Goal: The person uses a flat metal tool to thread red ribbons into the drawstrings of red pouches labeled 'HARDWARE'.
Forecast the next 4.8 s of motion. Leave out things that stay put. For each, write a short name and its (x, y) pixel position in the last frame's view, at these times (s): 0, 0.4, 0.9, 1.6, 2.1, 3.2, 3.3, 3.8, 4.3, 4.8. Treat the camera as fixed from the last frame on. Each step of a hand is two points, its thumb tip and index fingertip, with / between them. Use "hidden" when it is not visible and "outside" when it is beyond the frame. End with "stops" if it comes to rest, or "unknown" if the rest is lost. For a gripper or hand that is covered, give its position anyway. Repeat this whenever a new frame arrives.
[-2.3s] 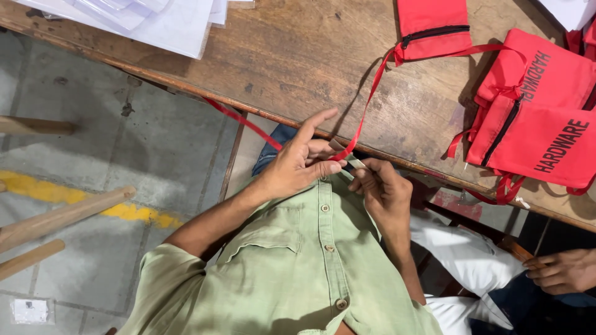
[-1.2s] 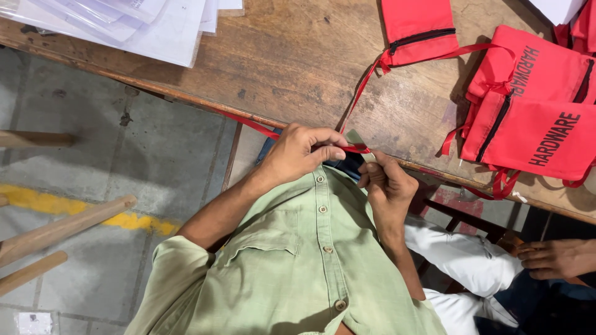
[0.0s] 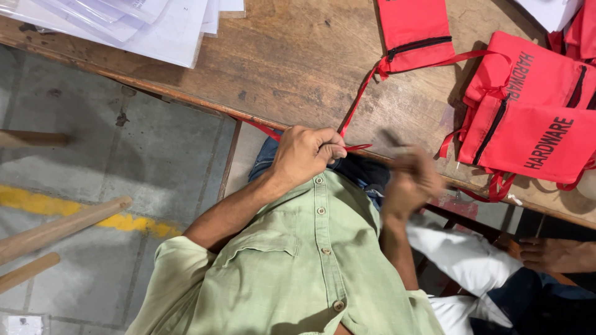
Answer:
flat metal blade tool: (395, 140) (401, 95) (339, 31) (339, 31) (339, 31) (339, 31) (339, 31) (339, 31) (339, 31) hidden
red HARDWARE pouch: (415, 32) (415, 32) (408, 25) (494, 57) (551, 79) stops
red HARDWARE pouch: hidden hidden hidden hidden hidden outside outside outside outside (336, 30)
long red ribbon: (350, 148) (310, 112) (243, 90) (265, 98) (266, 95) (273, 97) (272, 97) (271, 98) (267, 80) (329, 115)
left hand: (346, 146)/(342, 146) (312, 123)/(312, 94) (216, 87)/(221, 73) (245, 90)/(243, 78) (252, 88)/(250, 77) (259, 90)/(257, 79) (258, 90)/(256, 79) (257, 92)/(255, 80) (263, 95)/(261, 78) (322, 131)/(317, 105)
right hand: (414, 150)/(407, 146) (422, 117)/(419, 110) (381, 59)/(409, 19) outside outside outside outside outside (590, 51)/(579, 27) (383, 104)/(379, 91)

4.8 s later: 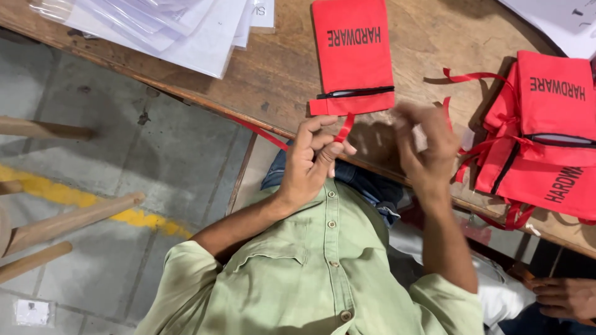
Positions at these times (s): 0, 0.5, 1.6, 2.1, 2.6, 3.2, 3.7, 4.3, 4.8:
red HARDWARE pouch: (353, 56) (353, 56) (363, 51) (367, 57) (362, 60) (361, 59) (347, 50) stops
long red ribbon: (345, 129) (357, 131) (354, 130) (360, 129) (381, 114) (354, 132) (344, 145) (336, 145) (340, 149)
left hand: (337, 143)/(334, 120) (341, 128)/(332, 99) (350, 119)/(353, 111) (371, 114)/(367, 108) (368, 123)/(375, 104) (371, 121)/(374, 108) (364, 103)/(368, 93) (364, 109)/(368, 100) (365, 119)/(367, 110)
right hand: (396, 124)/(393, 111) (383, 124)/(377, 123) (363, 122)/(366, 113) (388, 111)/(382, 101) (394, 109)/(385, 102) (394, 108)/(384, 102) (393, 122)/(389, 139) (384, 116)/(381, 135) (371, 116)/(364, 132)

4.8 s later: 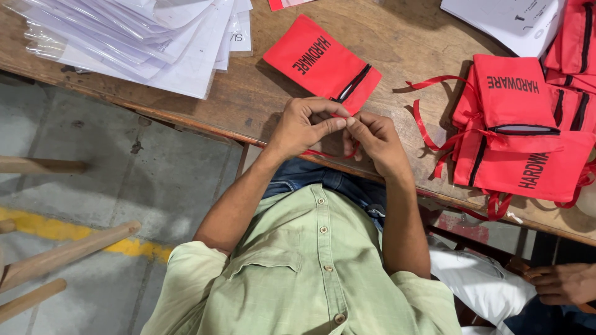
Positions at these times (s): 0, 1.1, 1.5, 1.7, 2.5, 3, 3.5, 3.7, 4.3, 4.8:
red HARDWARE pouch: (322, 64) (322, 61) (323, 60) (324, 60) (324, 61) (325, 60) (338, 63) (332, 56) (336, 29) (331, 43)
long red ribbon: (324, 154) (322, 149) (323, 150) (323, 149) (325, 147) (337, 150) (330, 146) (336, 144) (354, 99) (399, 75)
left hand: (344, 124)/(346, 115) (342, 111)/(347, 106) (346, 116)/(347, 106) (347, 116)/(347, 106) (341, 108)/(341, 100) (340, 111)/(338, 108) (346, 115)/(340, 109) (354, 126)/(343, 91) (352, 114)/(350, 97) (390, 85)/(395, 85)
right hand: (350, 120)/(346, 136) (359, 123)/(356, 120) (359, 122)/(357, 117) (357, 122)/(359, 115) (351, 122)/(358, 104) (344, 123)/(350, 102) (351, 117)/(354, 102) (357, 105)/(360, 93) (377, 80)/(374, 77) (436, 49)/(436, 57)

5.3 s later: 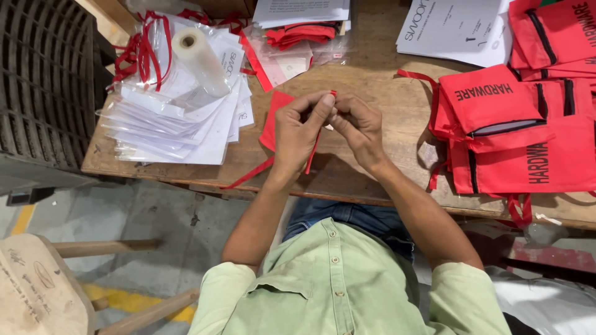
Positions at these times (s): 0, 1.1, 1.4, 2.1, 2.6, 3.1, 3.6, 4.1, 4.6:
red HARDWARE pouch: (275, 119) (303, 80) (301, 77) (299, 100) (299, 102) (301, 96) (311, 98) (299, 86) (298, 93)
long red ribbon: (312, 156) (266, 174) (263, 169) (260, 176) (257, 180) (320, 123) (320, 119) (311, 113) (258, 175)
left hand: (326, 101)/(333, 96) (328, 107)/(329, 93) (318, 107)/(319, 94) (317, 122)/(317, 108) (321, 126)/(322, 113) (314, 124)/(321, 125) (315, 125)/(316, 120) (303, 118)/(313, 113) (309, 132)/(316, 117)
right hand: (329, 117)/(330, 115) (337, 104)/(331, 103) (327, 104)/(328, 97) (327, 109)/(327, 106) (329, 113)/(322, 119) (321, 119)/(332, 109) (329, 113)/(331, 110) (326, 118)/(328, 114) (324, 126)/(324, 127)

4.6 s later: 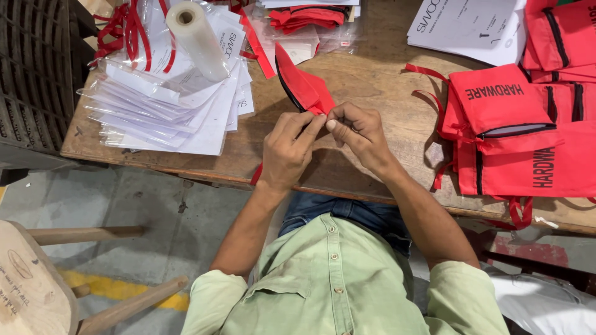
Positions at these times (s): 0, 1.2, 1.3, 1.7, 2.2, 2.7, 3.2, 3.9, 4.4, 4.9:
red HARDWARE pouch: (304, 86) (337, 92) (337, 93) (339, 94) (338, 96) (335, 100) (337, 97) (334, 99) (340, 92) (341, 57)
long red ribbon: (258, 173) (299, 137) (299, 137) (260, 177) (305, 140) (326, 123) (334, 125) (324, 129) (313, 128) (344, 127)
left hand: (314, 128)/(322, 112) (315, 124)/(317, 119) (316, 125)/(317, 118) (318, 130)/(315, 124) (322, 132)/(322, 127) (320, 129)/(327, 127) (326, 131)/(330, 126) (316, 124)/(320, 120) (315, 129)/(320, 122) (321, 143)/(325, 138)
right hand: (330, 123)/(329, 124) (329, 127)/(317, 119) (332, 126)/(317, 117) (329, 127)/(325, 115) (330, 125)/(333, 117) (334, 124)/(333, 120) (347, 120)/(350, 117) (334, 132)/(336, 132) (325, 129)/(327, 116) (372, 94)/(382, 95)

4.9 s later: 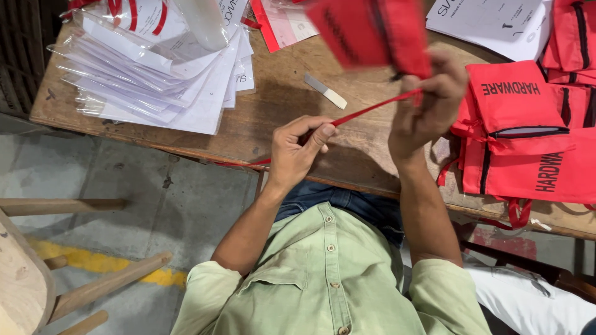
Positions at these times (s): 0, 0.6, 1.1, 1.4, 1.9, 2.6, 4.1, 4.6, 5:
flat metal blade tool: (325, 90) (325, 90) (325, 90) (325, 90) (325, 90) (344, 130) (357, 178) (397, 131) (390, 115)
red HARDWARE pouch: (371, 33) (323, 36) (314, 52) stops
long red ribbon: (359, 113) (345, 110) (343, 128) (332, 146) (336, 161) (335, 164) (341, 181) (306, 162) (256, 121)
left hand: (330, 128)/(334, 122) (326, 136)/(328, 130) (323, 140)/(322, 132) (326, 162)/(325, 151) (332, 175)/(330, 162) (327, 173)/(337, 173) (337, 186)/(337, 173) (301, 170)/(296, 137) (244, 136)/(240, 121)
right hand: (396, 80)/(406, 81) (376, 61)/(368, 62) (333, 103)/(380, 39) (352, 106)/(379, 54) (375, 134)/(382, 124) (370, 163)/(373, 149) (376, 192)/(371, 179) (417, 149)/(416, 144) (361, 123)/(364, 97)

